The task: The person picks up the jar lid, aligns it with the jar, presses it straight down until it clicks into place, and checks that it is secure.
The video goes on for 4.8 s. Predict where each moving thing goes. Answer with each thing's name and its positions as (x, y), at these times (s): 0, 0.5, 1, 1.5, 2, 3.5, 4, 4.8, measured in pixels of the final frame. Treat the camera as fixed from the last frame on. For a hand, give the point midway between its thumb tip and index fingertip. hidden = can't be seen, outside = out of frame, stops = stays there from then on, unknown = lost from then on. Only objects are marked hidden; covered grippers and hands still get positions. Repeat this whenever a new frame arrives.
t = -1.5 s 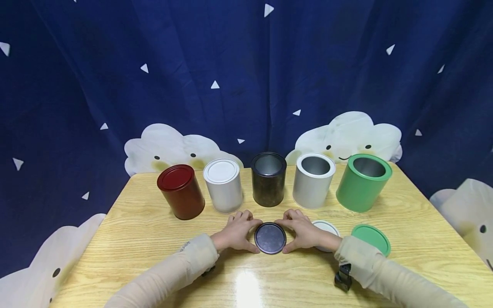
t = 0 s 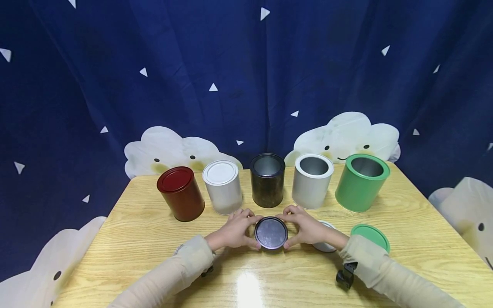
black round jar lid: (271, 233) (271, 229) (271, 226) (270, 220) (271, 212) (269, 192) (270, 182) (269, 168)
left hand: (265, 231) (265, 229) (264, 226) (262, 220) (260, 211) (261, 192) (262, 182) (261, 168)
right hand: (281, 232) (282, 228) (283, 225) (282, 220) (282, 212) (281, 192) (282, 182) (281, 168)

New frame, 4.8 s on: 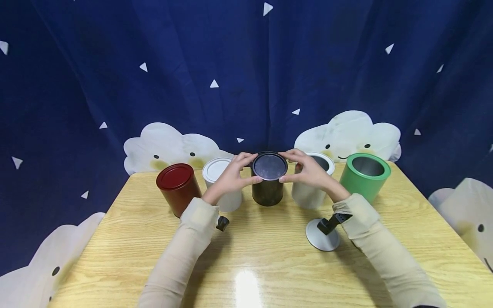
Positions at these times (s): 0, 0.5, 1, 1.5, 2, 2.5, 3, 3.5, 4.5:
black round jar lid: (270, 167) (270, 162) (268, 157) (267, 158) (267, 161) stops
right hand: (282, 167) (281, 163) (279, 157) (278, 158) (278, 160) stops

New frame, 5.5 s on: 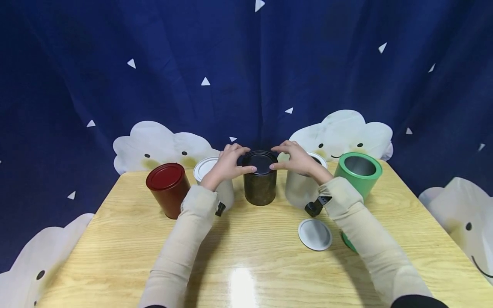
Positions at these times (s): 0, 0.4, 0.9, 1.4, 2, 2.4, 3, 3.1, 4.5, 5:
left hand: (255, 160) (255, 163) (257, 168) (263, 177) (285, 198) (297, 208) (307, 226) (307, 227) (306, 237) (305, 233)
right hand: (274, 159) (278, 163) (283, 167) (292, 177) (312, 194) (321, 211) (324, 228) stops

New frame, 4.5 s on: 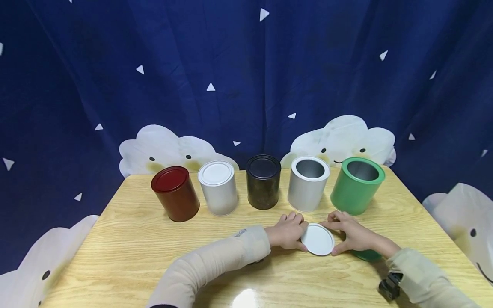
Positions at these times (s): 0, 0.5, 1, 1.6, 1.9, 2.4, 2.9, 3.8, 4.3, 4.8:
white round jar lid: (317, 240) (317, 236) (318, 232) (318, 225) (318, 220) (318, 210) (318, 201) (319, 183) (317, 169) (315, 162)
left hand: (309, 241) (308, 236) (310, 230) (310, 222) (310, 218) (309, 206) (307, 200) (311, 184) (309, 171) (306, 163)
right hand: (326, 238) (326, 235) (328, 231) (329, 225) (330, 220) (329, 210) (330, 203) (331, 185) (328, 171) (326, 164)

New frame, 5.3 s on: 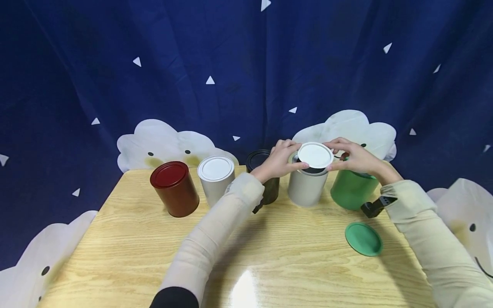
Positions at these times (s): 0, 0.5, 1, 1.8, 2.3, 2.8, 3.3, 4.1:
white round jar lid: (315, 155) (313, 155) (311, 160) (311, 162) stops
left hand: (308, 155) (306, 154) (305, 160) (305, 164) (306, 164) (306, 166) (304, 166) (304, 161)

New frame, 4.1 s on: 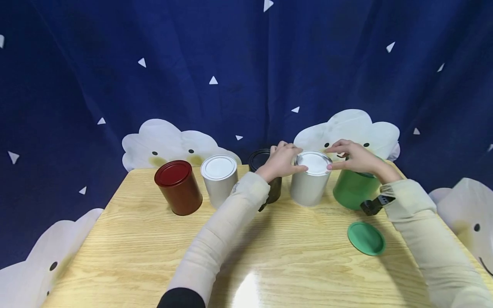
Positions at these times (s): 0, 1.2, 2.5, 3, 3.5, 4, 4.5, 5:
left hand: (307, 160) (319, 179) (347, 217) (356, 229) (358, 235) (356, 239) (357, 237) (358, 230)
right hand: (328, 160) (354, 184) (380, 222) (378, 236) (375, 238) (373, 239) (373, 239) (375, 235)

